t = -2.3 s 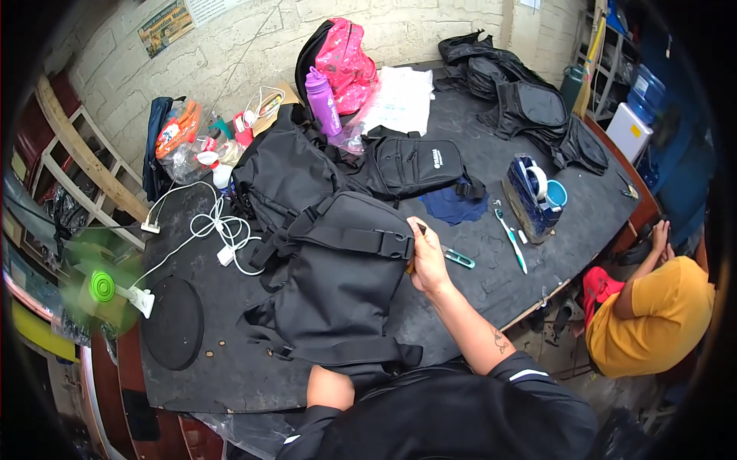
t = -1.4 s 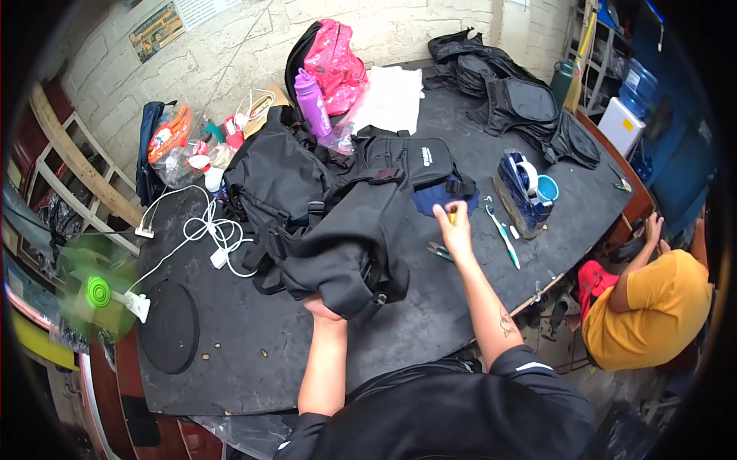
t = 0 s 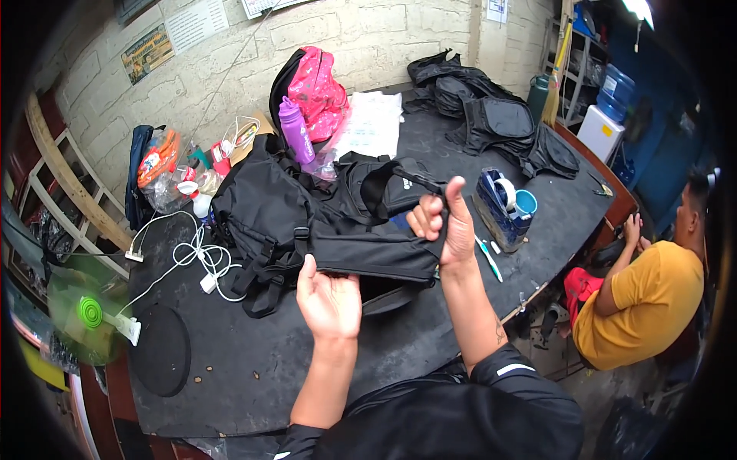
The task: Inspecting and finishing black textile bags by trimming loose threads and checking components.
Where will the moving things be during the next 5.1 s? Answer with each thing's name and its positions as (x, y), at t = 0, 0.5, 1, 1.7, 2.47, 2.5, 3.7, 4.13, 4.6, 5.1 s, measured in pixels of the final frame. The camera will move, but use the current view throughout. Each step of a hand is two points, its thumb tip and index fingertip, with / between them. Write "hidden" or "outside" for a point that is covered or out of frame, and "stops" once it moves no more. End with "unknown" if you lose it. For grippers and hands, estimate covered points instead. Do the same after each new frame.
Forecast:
black Yamaha leg bag: (371, 255) (364, 261) (373, 251) (372, 324) (380, 315) (379, 315) (373, 325) (379, 324) stops
green thread snips: (428, 274) (428, 274) (428, 274) (421, 268) (428, 229) (427, 229) (417, 237) (450, 230) (423, 242) (428, 244)
left hand: (309, 258)/(328, 237) (395, 269)/(386, 279) (448, 335)/(438, 325) (370, 235)/(369, 213) (409, 245)/(407, 236) (410, 245)/(406, 237) (402, 254)/(401, 247) (404, 256)/(404, 246) (373, 228)/(376, 218) (383, 241)/(381, 234)
right hand: (462, 176)/(427, 206) (386, 206)/(397, 226) (374, 158)/(373, 162) (424, 271)/(425, 257) (426, 233)/(438, 223) (425, 234)/(438, 224) (411, 247)/(426, 231) (480, 185)/(466, 214) (394, 250)/(400, 246) (399, 256)/(405, 249)

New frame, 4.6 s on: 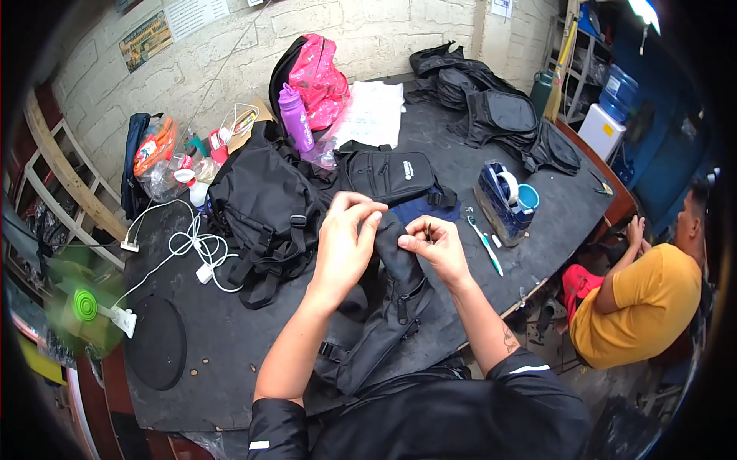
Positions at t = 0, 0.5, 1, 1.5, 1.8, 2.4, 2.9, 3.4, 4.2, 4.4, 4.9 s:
green thread snips: (427, 233) (432, 236) (412, 227) (408, 226) (412, 219) (422, 233) (411, 231) (407, 232) (439, 227) stops
left hand: (378, 218)/(381, 208) (388, 231)/(386, 224) (394, 229)/(394, 223) (395, 234)/(395, 222) (386, 227)/(387, 219) (386, 238)/(388, 231) (381, 237)/(384, 227) (385, 237)/(390, 227) (392, 256)/(379, 279) (402, 252)/(390, 245) (393, 219)/(397, 206)
right hand: (399, 241)/(405, 237) (404, 247)/(411, 240) (420, 238)/(420, 213) (417, 236)/(415, 214) (409, 241)/(414, 224) (399, 248)/(405, 235) (415, 238)/(420, 223) (416, 241)/(420, 229) (411, 248)/(422, 233) (409, 252)/(422, 232) (419, 223)/(416, 233)

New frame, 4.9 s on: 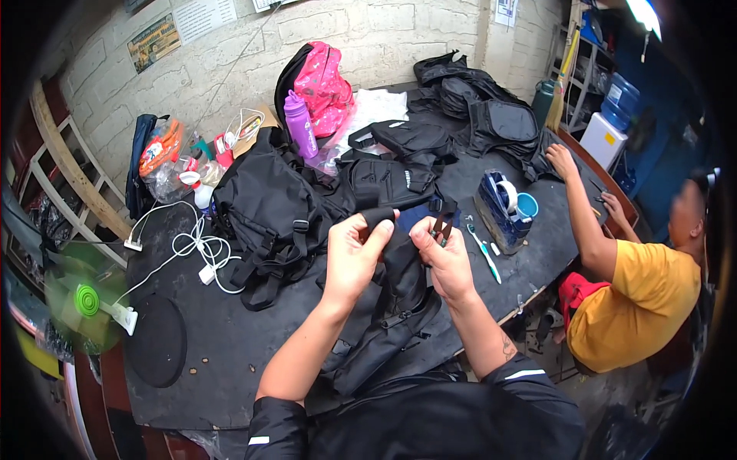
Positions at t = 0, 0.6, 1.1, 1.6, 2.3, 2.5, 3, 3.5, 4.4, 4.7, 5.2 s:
black Yamaha leg bag: (389, 310) (379, 281) stops
green thread snips: (440, 233) (449, 258) (454, 274) (454, 274) (454, 274) (446, 271) (394, 242) (390, 236) (409, 224) (405, 232) (385, 230)
left hand: (391, 224)/(395, 212) (350, 195)/(342, 191) (373, 224)/(354, 214) (383, 251)/(380, 246) (370, 242)/(372, 243) (374, 244)/(375, 245) (374, 246)/(374, 249) (358, 242)/(365, 244) (376, 245)/(376, 235) (358, 231)/(363, 230) (360, 239)/(367, 231)
right hand: (416, 229)/(414, 238) (406, 259)/(423, 246) (392, 231)/(396, 245) (405, 223)/(410, 244) (440, 257)/(442, 251) (460, 275)/(460, 265) (412, 253)/(408, 238) (415, 243)/(408, 229) (395, 238)/(399, 223) stops

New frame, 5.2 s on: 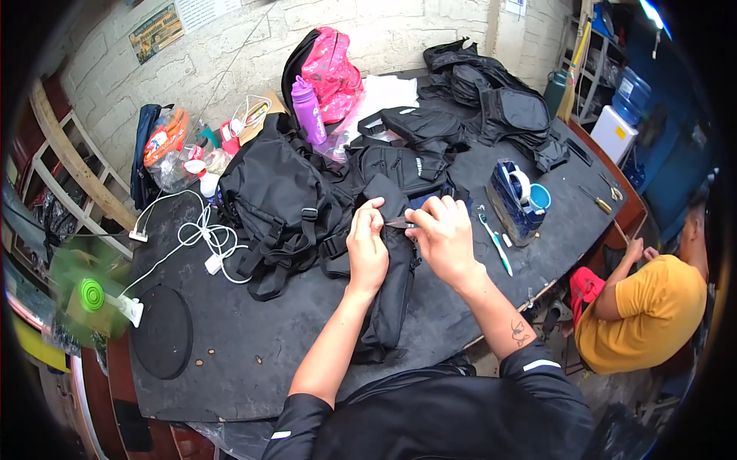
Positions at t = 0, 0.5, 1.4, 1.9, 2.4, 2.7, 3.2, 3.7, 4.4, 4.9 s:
black Yamaha leg bag: (391, 276) (390, 278) (388, 274) (389, 285) (383, 277) (385, 279) (377, 290) (375, 259) (362, 248) (389, 249)
green thread snips: (402, 224) (402, 227) (425, 236) (428, 225) (459, 253) (478, 270) stops
left hand: (371, 228)/(378, 220) (373, 226)/(379, 223) (352, 238)/(353, 225) (385, 229)/(376, 236) (333, 224)/(346, 201) (352, 229)/(348, 216) (387, 237)/(378, 238) (334, 192)/(328, 195) (265, 215)/(282, 212) (289, 222)/(302, 216)
right hand: (411, 231)/(413, 218) (411, 233)/(415, 219) (409, 239)/(419, 236) (415, 218)/(424, 226) (445, 255)/(448, 244) (426, 236)/(427, 228) (385, 254)/(378, 249) (370, 260)/(373, 195) (446, 201)/(425, 193) (458, 176)/(461, 166)

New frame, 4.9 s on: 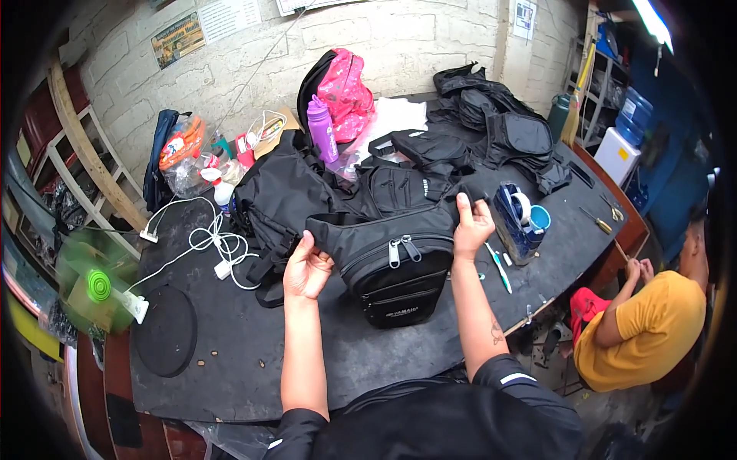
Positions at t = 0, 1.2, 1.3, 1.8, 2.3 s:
black Yamaha leg bag: (394, 262) (377, 264) (372, 264) (395, 303) (405, 304)
left hand: (301, 233)/(313, 227) (368, 186)/(372, 191) (381, 171)/(395, 186) (326, 235)/(339, 236) (362, 250)/(358, 217)
right hand: (460, 195)/(464, 187) (412, 210)/(417, 192) (386, 227)/(424, 169) (487, 173)/(497, 147) (366, 274)/(364, 244)

